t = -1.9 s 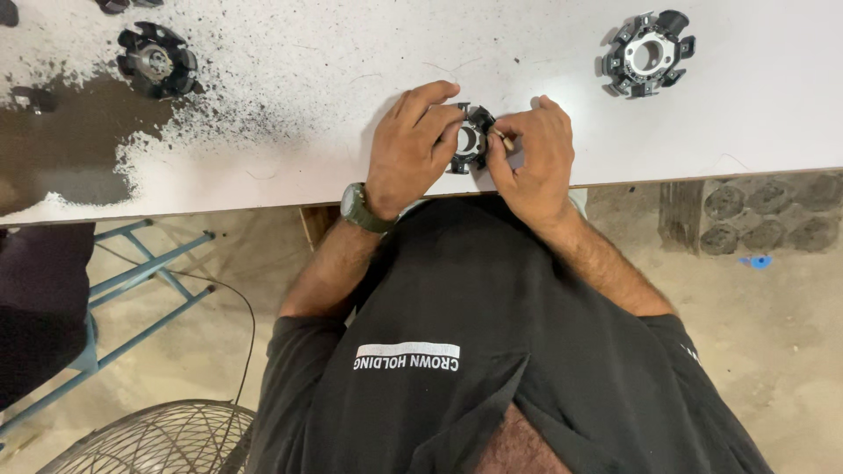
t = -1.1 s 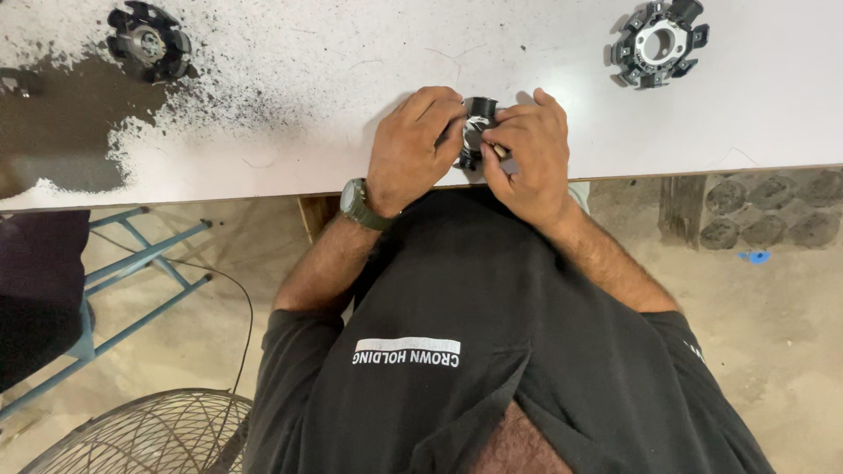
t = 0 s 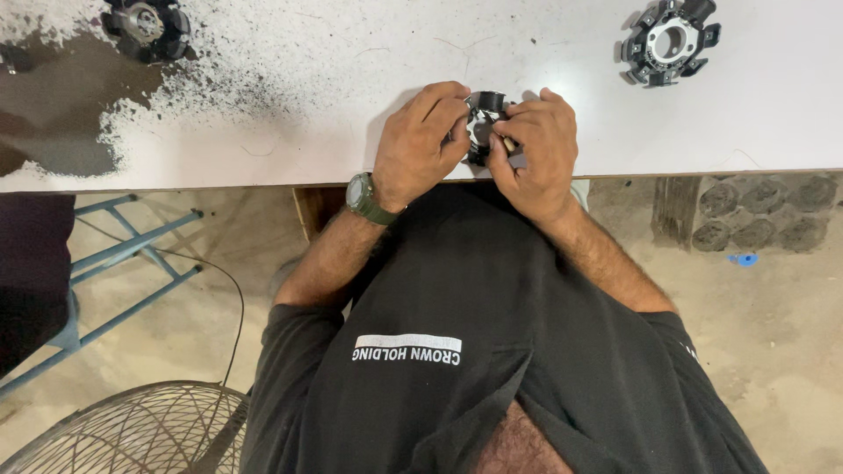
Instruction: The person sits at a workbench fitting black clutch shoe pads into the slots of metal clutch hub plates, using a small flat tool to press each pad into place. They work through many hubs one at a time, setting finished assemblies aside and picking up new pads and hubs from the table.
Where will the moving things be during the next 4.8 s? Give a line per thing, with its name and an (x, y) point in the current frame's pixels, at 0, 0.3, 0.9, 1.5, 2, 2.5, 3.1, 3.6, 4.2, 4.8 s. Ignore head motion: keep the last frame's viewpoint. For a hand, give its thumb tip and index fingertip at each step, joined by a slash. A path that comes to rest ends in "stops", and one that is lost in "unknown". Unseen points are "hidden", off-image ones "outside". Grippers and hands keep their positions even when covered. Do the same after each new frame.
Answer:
black-toothed metal clutch hub: (482, 128) (481, 128) (506, 118) (663, 64) (664, 73) stops
black-toothed metal clutch hub: (145, 26) (145, 26) (145, 26) (145, 26) (462, 98) stops
black-toothed metal clutch hub: (669, 43) (669, 43) (669, 43) outside (718, 14) stops
small flat blade tool with taped handle: (507, 142) (501, 146) (533, 131) (704, 60) (580, 124) (505, 112) (497, 119) (494, 116) (497, 121) (500, 114)
left hand: (461, 121)/(463, 109) (461, 122)/(461, 112) (441, 129)/(437, 112) (300, 73)/outside (486, 141)/(474, 28) (469, 105)/(464, 84) (465, 108)/(460, 97) (466, 112)/(464, 102) (461, 106)/(454, 100) (466, 102)/(459, 95)
right hand: (494, 135)/(501, 128) (491, 136)/(495, 129) (523, 123)/(527, 114) (695, 74)/(711, 57) (578, 129)/(594, 122) (495, 109)/(502, 99) (489, 115)/(491, 104) (486, 115)/(490, 102) (488, 120)/(494, 108) (492, 113)/(495, 100)

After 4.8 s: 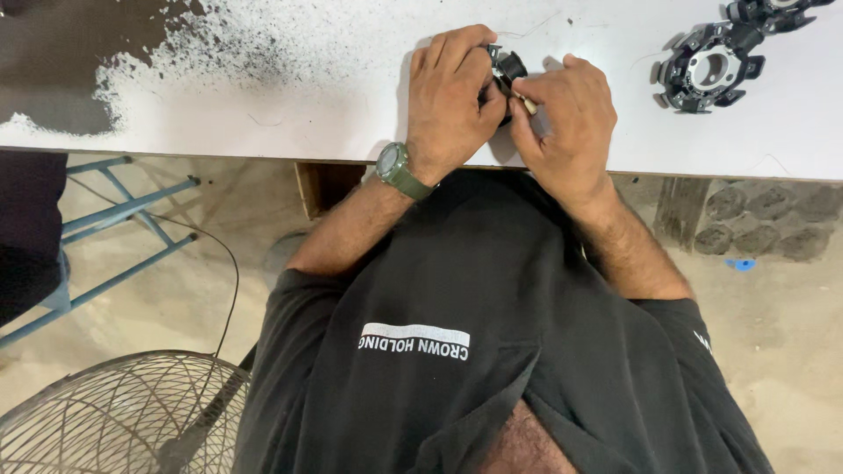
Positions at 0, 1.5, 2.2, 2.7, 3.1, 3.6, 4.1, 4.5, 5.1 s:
black-toothed metal clutch hub: (491, 84) (482, 90) (486, 99) (486, 100) (487, 99) (497, 96) (649, 72) (673, 64) (662, 66)
small flat blade tool with taped handle: (526, 101) (527, 95) (523, 110) (511, 111) (514, 114) (522, 107) (684, 80) (804, 68) (595, 79)
left hand: (488, 85)/(482, 78) (470, 76)/(472, 60) (470, 77)/(475, 63) (469, 82)/(470, 69) (463, 95)/(466, 81) (467, 94)/(465, 85) unknown
right hand: (516, 100)/(522, 86) (514, 89)/(522, 79) (507, 105)/(516, 96) (497, 103)/(503, 90) (500, 105)/(508, 96) (514, 97)/(517, 87) (666, 72)/(681, 69) (773, 83)/(792, 77) (613, 96)/(656, 81)

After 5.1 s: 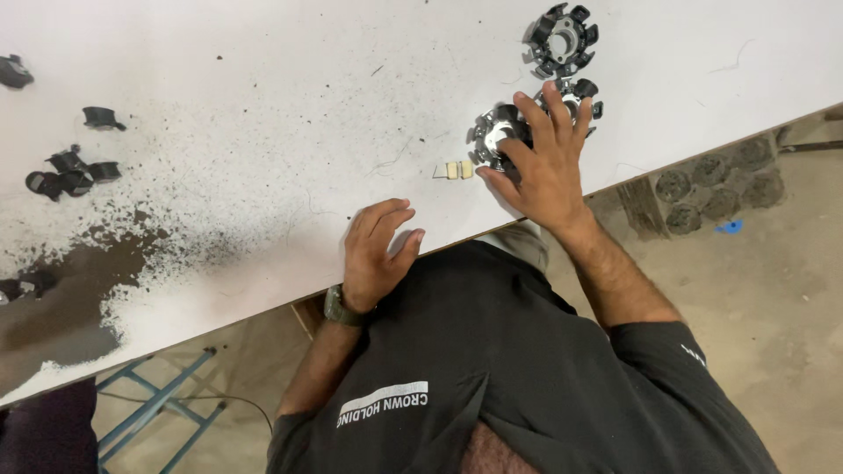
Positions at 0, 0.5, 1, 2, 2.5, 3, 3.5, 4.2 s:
black-toothed metal clutch hub: (503, 138) (577, 105) outside hidden hidden hidden hidden hidden
small flat blade tool with taped handle: (454, 170) (454, 170) (454, 170) (519, 147) (524, 135) (530, 139) (525, 146) (476, 174)
bunch of small black pads: (72, 171) (72, 171) (72, 171) (72, 171) (72, 171) (161, 179) (272, 188) (272, 188)
right hand: (484, 169)/(506, 149) (535, 133)/(574, 112) (590, 28)/outside (521, 148)/(532, 140) (522, 141)/(537, 135) (526, 139)/(542, 141) (522, 148)/(530, 145) (483, 186)/(479, 180)

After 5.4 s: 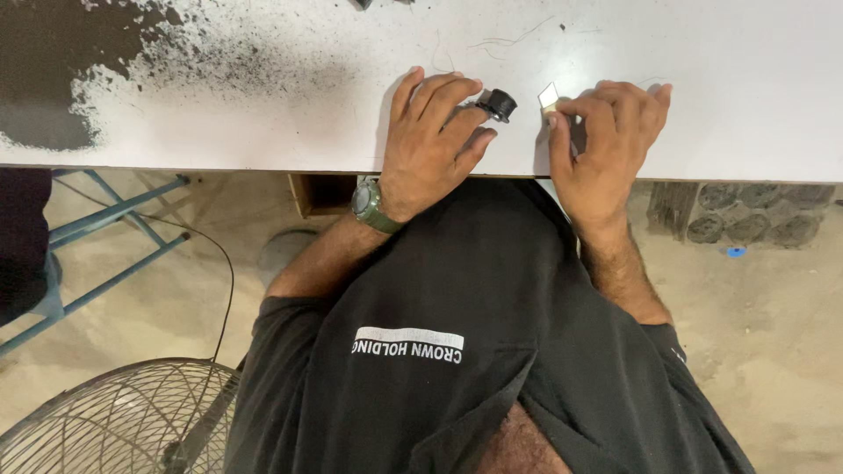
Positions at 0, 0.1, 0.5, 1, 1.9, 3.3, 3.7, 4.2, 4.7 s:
small flat blade tool with taped handle: (551, 107) (554, 107) (566, 113) (514, 147) (512, 151) (528, 82) (522, 92) (523, 98) (519, 100)
small black clutch pad: (495, 105) (497, 105) (500, 114) (500, 114) (498, 116) (500, 107) (499, 118) stops
left hand: (487, 137)/(482, 118) (486, 131)/(484, 116) (486, 136)/(486, 125) (486, 137)/(485, 128) (482, 132)/(478, 125) (475, 116)/(498, 80) (482, 122)/(482, 112) (476, 126)/(478, 121) (488, 127)/(486, 120)
right hand: (549, 116)/(566, 108) (541, 124)/(565, 108) (561, 121)/(578, 104) (508, 143)/(515, 142) (506, 148)/(512, 147) (503, 130)/(517, 95) (497, 137)/(510, 109) (498, 138)/(514, 115) (493, 142)/(510, 118)

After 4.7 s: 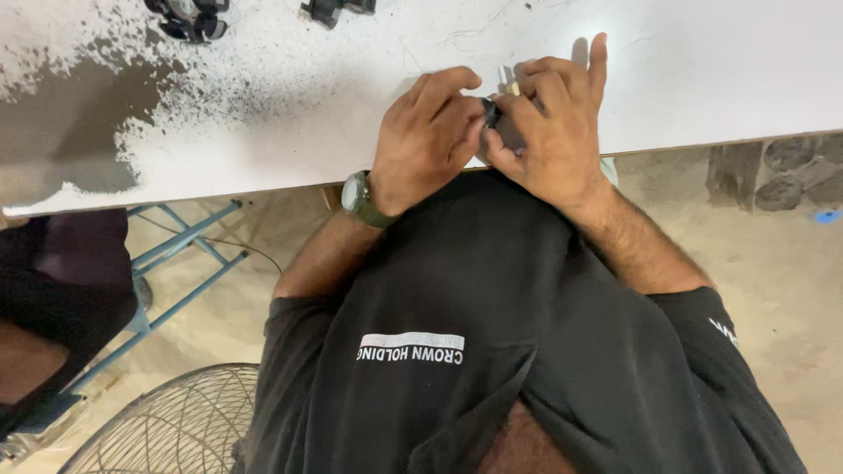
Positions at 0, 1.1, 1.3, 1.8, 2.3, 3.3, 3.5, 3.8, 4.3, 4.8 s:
small flat blade tool with taped handle: (512, 86) (523, 144) (526, 130) (557, 95) (493, 74) (514, 88) (523, 80) (526, 142) (510, 153) (507, 154)
small black clutch pad: (490, 113) (506, 102) (509, 91) outside stops
small black clutch pad: hidden hidden hidden hidden (447, 108) (485, 112) stops
left hand: (477, 120)/(472, 113) (492, 119)/(475, 116) (495, 117)/(482, 109) outside (442, 125)/(438, 115) (474, 133)/(467, 130) (468, 133)/(463, 128) (464, 137)/(461, 133) (469, 138)/(467, 135) (471, 132)/(467, 130)
right hand: (491, 133)/(504, 106) (518, 132)/(514, 129) (521, 117)/(513, 111) (560, 104)/(560, 91) (472, 139)/(480, 92) (490, 131)/(503, 103) (502, 138)/(514, 105) (522, 149)/(533, 138) (499, 146)/(501, 140) (498, 144)/(500, 141)

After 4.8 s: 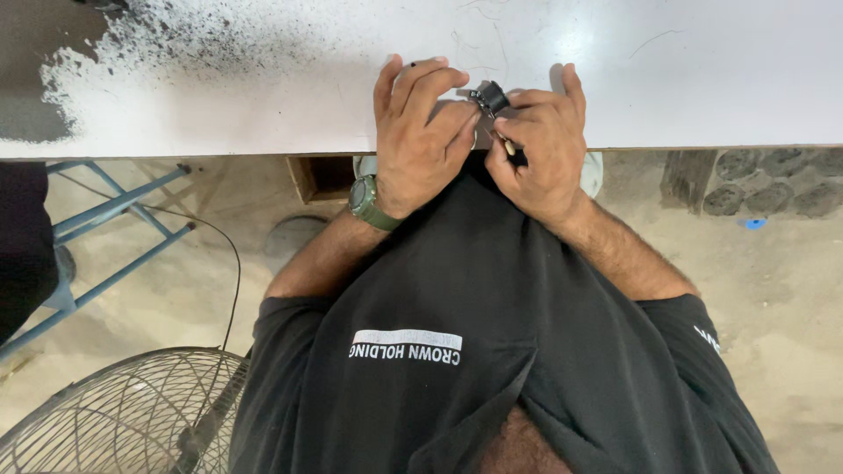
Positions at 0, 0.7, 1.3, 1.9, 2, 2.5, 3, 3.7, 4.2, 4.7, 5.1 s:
small flat blade tool with taped handle: (507, 144) (502, 140) (520, 70) (520, 78) (520, 77) (509, 79) (505, 81) (518, 147) (532, 125) (553, 80) (478, 68)
small black clutch pad: (490, 97) (491, 95) (496, 96) (490, 101) (491, 100) (487, 106) (485, 109) (505, 101) (524, 81) outside outside
small black clutch pad: hidden hidden hidden hidden hidden hidden hidden hidden hidden outside (440, 76)
left hand: (472, 115)/(469, 113) (474, 116)/(474, 106) (478, 107)/(484, 96) (464, 114)/(461, 102) (461, 114)/(457, 104) (466, 108)/(465, 104) (469, 112)/(468, 102) (485, 119)/(473, 116) (487, 104)/(479, 96) outside (439, 99)/(430, 93)
right hand: (497, 131)/(504, 129) (496, 121)/(493, 126) (495, 119)/(505, 86) (491, 121)/(506, 96) (490, 121)/(505, 96) (485, 124)/(500, 98) (484, 127)/(498, 99) (508, 134)/(519, 131) (528, 103)/(529, 98) (552, 104)/(546, 92) (475, 110)/(467, 86)

